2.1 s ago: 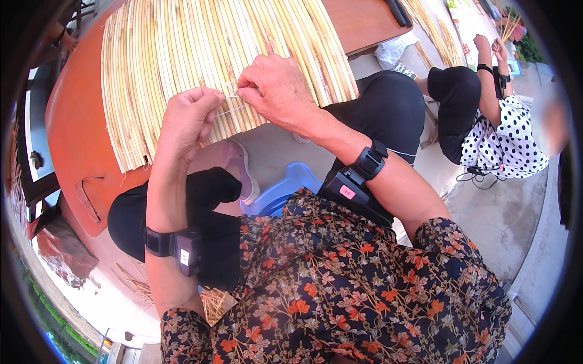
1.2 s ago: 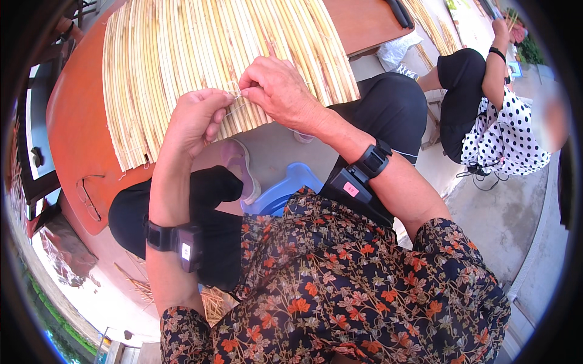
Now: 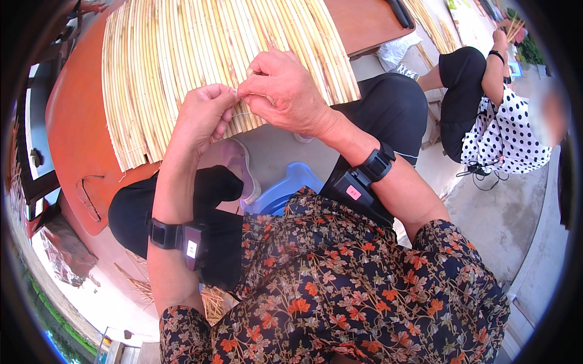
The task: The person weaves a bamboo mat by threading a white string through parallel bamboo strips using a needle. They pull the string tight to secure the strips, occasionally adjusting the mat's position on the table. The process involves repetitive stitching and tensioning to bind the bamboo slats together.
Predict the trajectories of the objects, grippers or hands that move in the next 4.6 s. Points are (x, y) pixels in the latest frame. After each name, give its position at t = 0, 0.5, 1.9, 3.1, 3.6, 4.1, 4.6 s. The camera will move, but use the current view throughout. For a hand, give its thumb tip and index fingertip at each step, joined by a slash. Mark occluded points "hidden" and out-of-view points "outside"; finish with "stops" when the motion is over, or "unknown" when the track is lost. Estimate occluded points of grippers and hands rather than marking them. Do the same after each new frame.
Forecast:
white string: (239, 96) (243, 98) (251, 139) (253, 138) (251, 142) (250, 143) (249, 185)
right hand: (253, 95)/(251, 93) (254, 91)/(254, 85) (253, 75)/(255, 74) (245, 87)/(246, 91) (247, 99)/(248, 101) (246, 90)/(246, 91) (254, 147)/(226, 131)

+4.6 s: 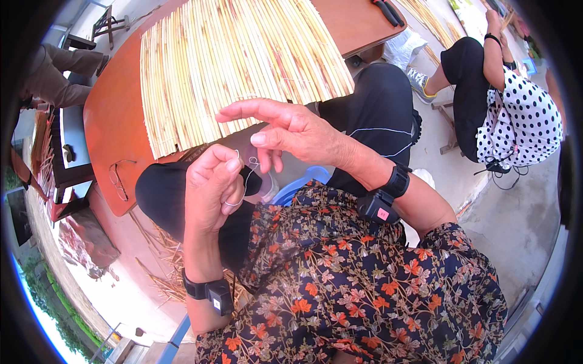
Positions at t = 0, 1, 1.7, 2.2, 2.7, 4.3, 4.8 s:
white string: (252, 166) (275, 160) (265, 127) (281, 124) (252, 94) (316, 153) (276, 164)
left hand: (231, 156)/(233, 164) (247, 160)/(247, 166) (239, 120)/(239, 128) (249, 97)/(243, 93) (249, 97)/(247, 101) (239, 144)/(247, 136) (239, 146)/(245, 139)
right hand: (255, 131)/(234, 120) (285, 132)/(283, 128) (256, 83)/(261, 87) (257, 81)/(261, 86) (255, 83)/(259, 88) (251, 173)/(252, 164) (300, 164)/(299, 176)

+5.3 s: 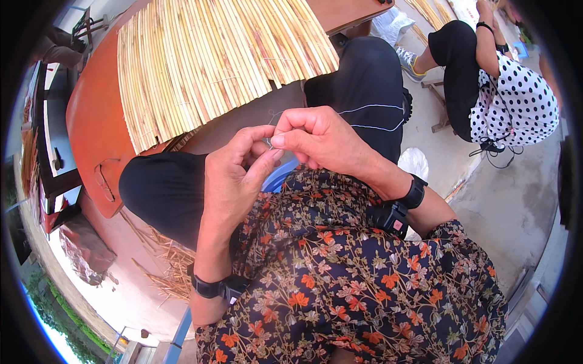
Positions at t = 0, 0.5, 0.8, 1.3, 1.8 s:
left hand: (274, 147)/(274, 135) (230, 132)/(235, 126) (256, 146)/(255, 139) (258, 138)/(260, 135) (250, 138)/(254, 136)
right hand: (278, 137)/(280, 146) (272, 144)/(270, 155) (284, 133)/(276, 144) (275, 148)/(255, 131) (277, 145)/(274, 132)

